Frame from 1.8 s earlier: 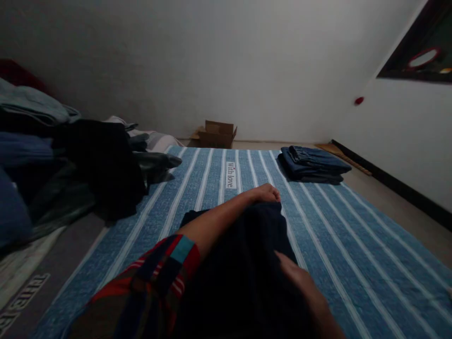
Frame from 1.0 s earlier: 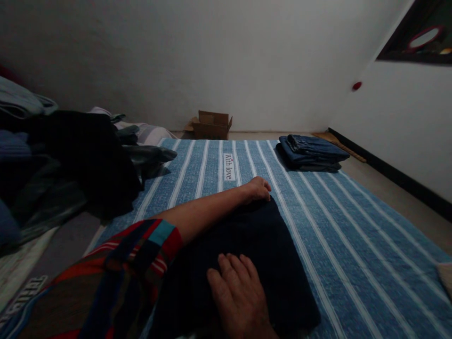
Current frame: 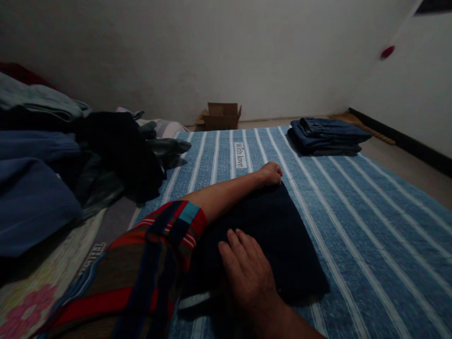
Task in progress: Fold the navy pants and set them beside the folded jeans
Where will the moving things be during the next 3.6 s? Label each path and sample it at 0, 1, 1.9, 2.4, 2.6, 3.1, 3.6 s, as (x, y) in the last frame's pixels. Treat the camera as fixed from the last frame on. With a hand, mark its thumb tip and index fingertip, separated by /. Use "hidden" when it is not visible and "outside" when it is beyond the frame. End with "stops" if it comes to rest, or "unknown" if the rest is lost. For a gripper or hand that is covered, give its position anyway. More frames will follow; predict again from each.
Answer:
left hand: (280, 185)/(283, 179) (256, 183)/(258, 183) (215, 234)/(204, 222) (220, 234)/(205, 215) (224, 242)/(204, 211) (219, 240)/(203, 211) (215, 241)/(199, 210)
right hand: (230, 267)/(218, 247) (218, 270)/(213, 251) (226, 272)/(217, 247) (223, 269)/(218, 241) (222, 273)/(218, 245) (301, 275)/(293, 249) (312, 271)/(306, 251)

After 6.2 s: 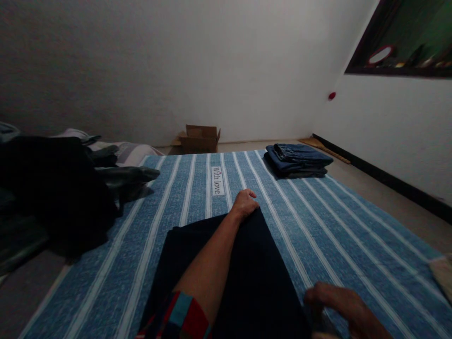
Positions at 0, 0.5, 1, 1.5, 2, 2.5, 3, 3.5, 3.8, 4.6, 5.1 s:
navy pants: (226, 281) (229, 281) (232, 283) (231, 284) (230, 284) (226, 285) (223, 287) (226, 283) (226, 286) (224, 295) (226, 290)
left hand: (257, 208)/(258, 198) (257, 208)/(257, 198) (256, 207)/(257, 199) (255, 213)/(255, 210) (254, 213)/(258, 203) (261, 204)/(258, 202) (254, 206)/(251, 202) (232, 229)/(229, 227) (233, 225)/(227, 226) (204, 250)/(198, 255) (202, 242)/(200, 239)
right hand: (303, 301)/(300, 292) (259, 210)/(262, 215) (261, 210)/(260, 214) (261, 209)/(259, 214) (257, 218)/(260, 225) (235, 269)/(243, 240) (227, 279)/(232, 244) unknown

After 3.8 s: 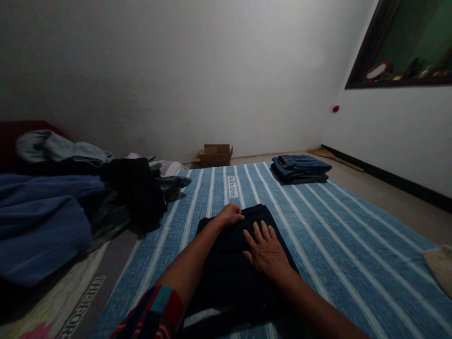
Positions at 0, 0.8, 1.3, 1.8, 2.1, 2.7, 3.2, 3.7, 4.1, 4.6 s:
left hand: (245, 217)/(241, 218) (225, 232)/(221, 235) (223, 227)/(222, 227) (222, 226)/(222, 224) (239, 250)/(242, 238) (242, 255)/(241, 236) (242, 252)/(241, 236) (238, 260)/(237, 244) (238, 261)/(236, 242) (237, 259)/(235, 239)
right hand: (243, 252)/(243, 230) (244, 253)/(244, 233) (244, 253)/(245, 232) (242, 253)/(246, 231) (242, 252)/(246, 231) (244, 253)/(246, 232) (243, 262)/(249, 240) (240, 268)/(249, 241) (239, 258)/(243, 238) (236, 255)/(242, 237)

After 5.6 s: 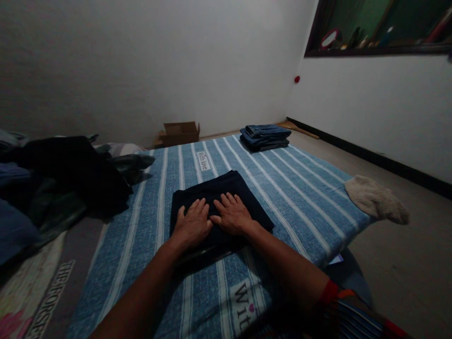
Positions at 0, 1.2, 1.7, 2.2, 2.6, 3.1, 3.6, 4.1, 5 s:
left hand: (208, 219)/(208, 206) (209, 224)/(208, 209) (209, 224)/(206, 209) (207, 225)/(206, 208) (207, 226)/(206, 209) (203, 219)/(206, 210) (188, 222)/(198, 213) (185, 221)/(168, 211) (182, 223)/(164, 222)
right hand: (210, 217)/(214, 201) (204, 206)/(212, 193) (205, 206)/(212, 194) unknown

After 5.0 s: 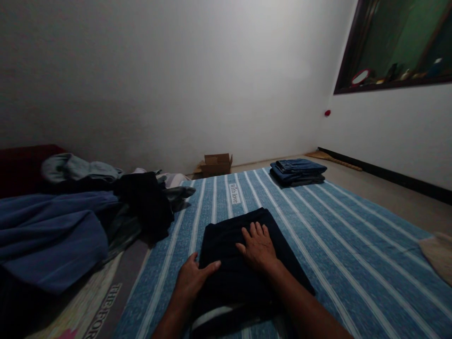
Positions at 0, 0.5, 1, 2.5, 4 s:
left hand: (216, 260)/(200, 253) (217, 261)/(209, 260) (220, 262)/(212, 261) (219, 262)/(212, 264) (218, 262)/(211, 265)

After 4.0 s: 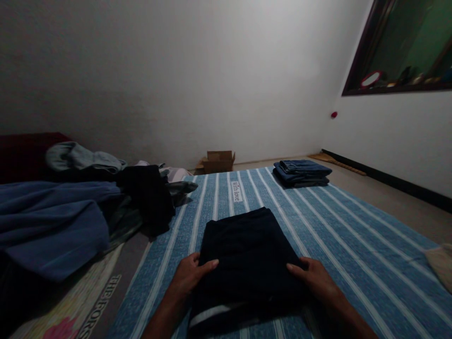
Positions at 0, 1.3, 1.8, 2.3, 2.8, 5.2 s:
left hand: (218, 259)/(211, 262) (219, 259)/(212, 260) (219, 259)/(211, 259) (218, 257)/(212, 257) (219, 258)/(212, 257) (217, 261)/(210, 249)
right hand: (287, 265)/(286, 269) (287, 265)/(287, 269) (287, 264)/(287, 268) (287, 263)/(287, 268) (287, 263)/(286, 266) (286, 264)/(281, 260)

